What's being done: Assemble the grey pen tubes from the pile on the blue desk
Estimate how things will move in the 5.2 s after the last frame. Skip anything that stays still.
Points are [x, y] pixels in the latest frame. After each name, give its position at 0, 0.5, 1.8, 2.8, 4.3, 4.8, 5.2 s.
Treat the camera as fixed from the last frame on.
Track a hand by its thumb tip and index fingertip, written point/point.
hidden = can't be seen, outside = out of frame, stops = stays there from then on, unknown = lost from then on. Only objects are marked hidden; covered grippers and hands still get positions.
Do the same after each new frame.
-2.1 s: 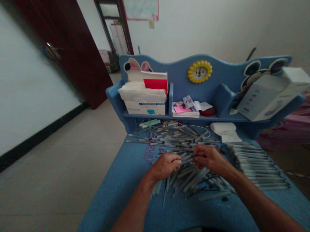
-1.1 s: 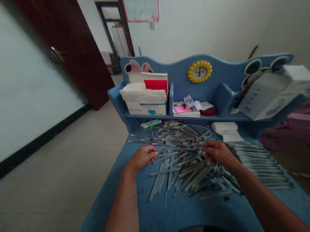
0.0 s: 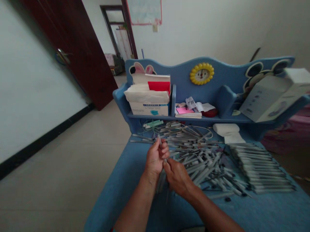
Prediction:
grey translucent pen tube: [162, 148] [129, 138] [167, 147] hidden hidden hidden hidden
left hand: [160, 137]/[163, 142] [127, 124]/[133, 129] [167, 150]/[168, 151] [188, 160]/[189, 164] [184, 160]/[185, 165] stops
right hand: [165, 162]/[164, 170] [165, 191]/[166, 199] [193, 160]/[192, 160] [200, 150]/[204, 162] [196, 154]/[195, 153] [196, 152]/[200, 160] [195, 153]/[198, 159]

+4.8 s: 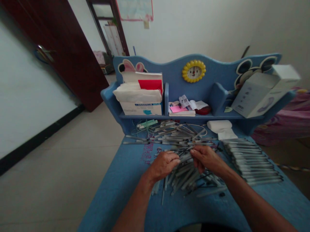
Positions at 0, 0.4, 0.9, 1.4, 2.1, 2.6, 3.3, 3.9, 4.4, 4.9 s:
grey translucent pen tube: [183, 157] [183, 158] [183, 158] [169, 157] [167, 147] [168, 146] [135, 128] [172, 151] hidden hidden
left hand: [179, 161]/[179, 166] [179, 161]/[179, 167] [178, 162]/[177, 168] [165, 162]/[165, 165] [168, 145]/[167, 143] [166, 142]/[169, 141] [135, 126]/[138, 130] [175, 155]/[176, 155] [154, 143]/[155, 142] [157, 142]/[156, 140]
right hand: [190, 151]/[194, 159] [189, 152]/[193, 158] [191, 155]/[192, 154] [203, 150]/[205, 152] [193, 154]/[191, 158] [173, 161]/[176, 169] [173, 177]/[174, 184] [187, 155]/[188, 153] [200, 155]/[199, 155] [226, 164]/[227, 167]

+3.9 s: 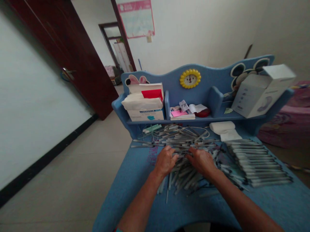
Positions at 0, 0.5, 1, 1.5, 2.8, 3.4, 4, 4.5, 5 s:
grey translucent pen tube: hidden hidden hidden [190, 155] [188, 158] [187, 158] [188, 160] [185, 159] [176, 159]
left hand: [177, 156]/[178, 156] [159, 146]/[160, 145] [161, 145]/[160, 143] [187, 158]/[187, 157] [186, 164]/[187, 168] [186, 164]/[186, 168] [186, 165]/[185, 171] [184, 161]/[184, 165] [173, 163]/[174, 163]
right hand: [189, 156]/[190, 155] [201, 156]/[201, 155] [225, 164]/[227, 166] [198, 158]/[196, 155] [193, 158]/[197, 164] [192, 157]/[198, 165] [193, 161]/[195, 162] [192, 158]/[189, 158] [199, 152]/[200, 154]

